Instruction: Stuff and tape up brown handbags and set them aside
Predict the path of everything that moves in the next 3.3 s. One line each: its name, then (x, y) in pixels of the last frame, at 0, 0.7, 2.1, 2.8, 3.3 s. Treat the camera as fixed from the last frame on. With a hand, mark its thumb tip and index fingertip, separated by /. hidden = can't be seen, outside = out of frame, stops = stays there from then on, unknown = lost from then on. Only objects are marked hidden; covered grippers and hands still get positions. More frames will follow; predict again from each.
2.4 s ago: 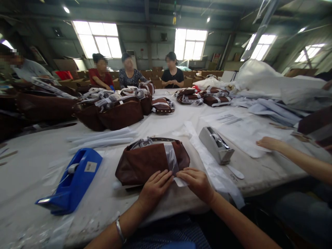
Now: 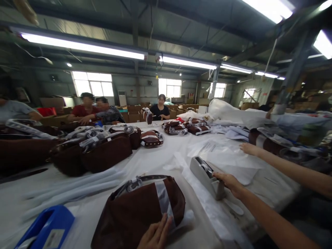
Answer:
left hand: (160, 231)/(171, 219) (162, 233)/(170, 220) (157, 239)/(168, 218) (160, 239)/(168, 222) (160, 239)/(168, 222)
right hand: (213, 173)/(212, 177) (229, 192)/(227, 191) (181, 223)/(180, 221) (162, 206)/(164, 196) (158, 197)/(154, 180)

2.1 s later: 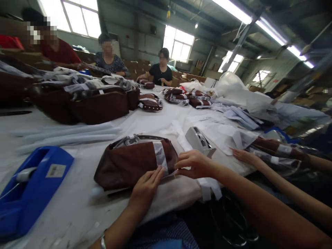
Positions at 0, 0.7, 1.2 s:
right hand: (177, 173)/(176, 171) (158, 160)/(161, 153) (156, 153)/(153, 139)

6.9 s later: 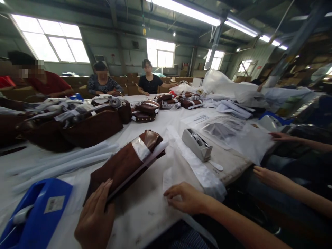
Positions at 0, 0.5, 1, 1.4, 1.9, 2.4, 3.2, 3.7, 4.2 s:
brown leather handbag: (126, 166) (123, 159) (131, 149) (143, 158) (148, 160) (152, 175) (158, 170) stops
translucent white wrapping strip: (141, 149) (132, 142) (142, 134) (159, 148) (165, 151) (176, 176) (173, 164) stops
translucent white wrapping strip: (168, 183) (152, 178) (140, 175) (148, 189) (146, 205) (142, 228) hidden hidden hidden
left hand: (108, 199)/(108, 182) (102, 193)/(98, 177) (109, 179)/(108, 167) (121, 183)/(132, 168) (126, 185)/(138, 171) (134, 200)/(145, 190) unknown
right hand: (170, 201)/(166, 203) (150, 188)/(154, 168) (128, 170)/(124, 162) (158, 199)/(149, 190) (134, 248)/(129, 228) (143, 158)/(138, 160) (130, 160)/(127, 164) unknown

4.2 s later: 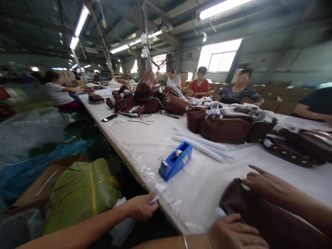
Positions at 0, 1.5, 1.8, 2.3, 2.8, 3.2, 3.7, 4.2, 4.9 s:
translucent white wrapping strip: hidden (272, 195) (272, 202) (267, 229) (266, 237) (263, 237) (265, 231) (265, 219) (264, 218)
left hand: (218, 230)/(228, 239) outside outside outside (247, 245)/outside (246, 245)/outside (249, 247)/outside outside outside
right hand: (248, 177)/(248, 184) (277, 185)/(271, 186) (279, 219)/(276, 199) outside outside outside outside (249, 232)/(259, 205) outside/(268, 242)

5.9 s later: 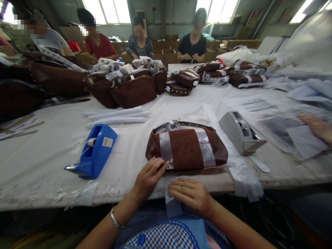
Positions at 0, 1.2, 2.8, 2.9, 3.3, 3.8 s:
left hand: (160, 170)/(169, 163) (161, 165)/(158, 151) (164, 166)/(167, 155) stops
right hand: (176, 196)/(169, 192) (170, 156)/(168, 156) (260, 130)/(255, 137) (256, 130)/(250, 136) (280, 138)/(276, 139) (268, 155)/(265, 154)

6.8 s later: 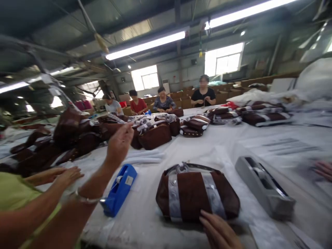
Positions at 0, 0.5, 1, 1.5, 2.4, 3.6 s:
brown leather handbag: (195, 195) (195, 199) (198, 207) (193, 225) (190, 214) (181, 186)
translucent white wrapping strip: (213, 195) (215, 199) (219, 211) (220, 233) (207, 200) hidden
translucent white wrapping strip: (174, 197) (174, 199) (166, 205) (163, 221) (168, 193) hidden
left hand: (135, 133)/(135, 126) (172, 181)/(162, 172) (148, 192)/(146, 174) (157, 198)/(154, 184) (184, 209)/(188, 194) unknown

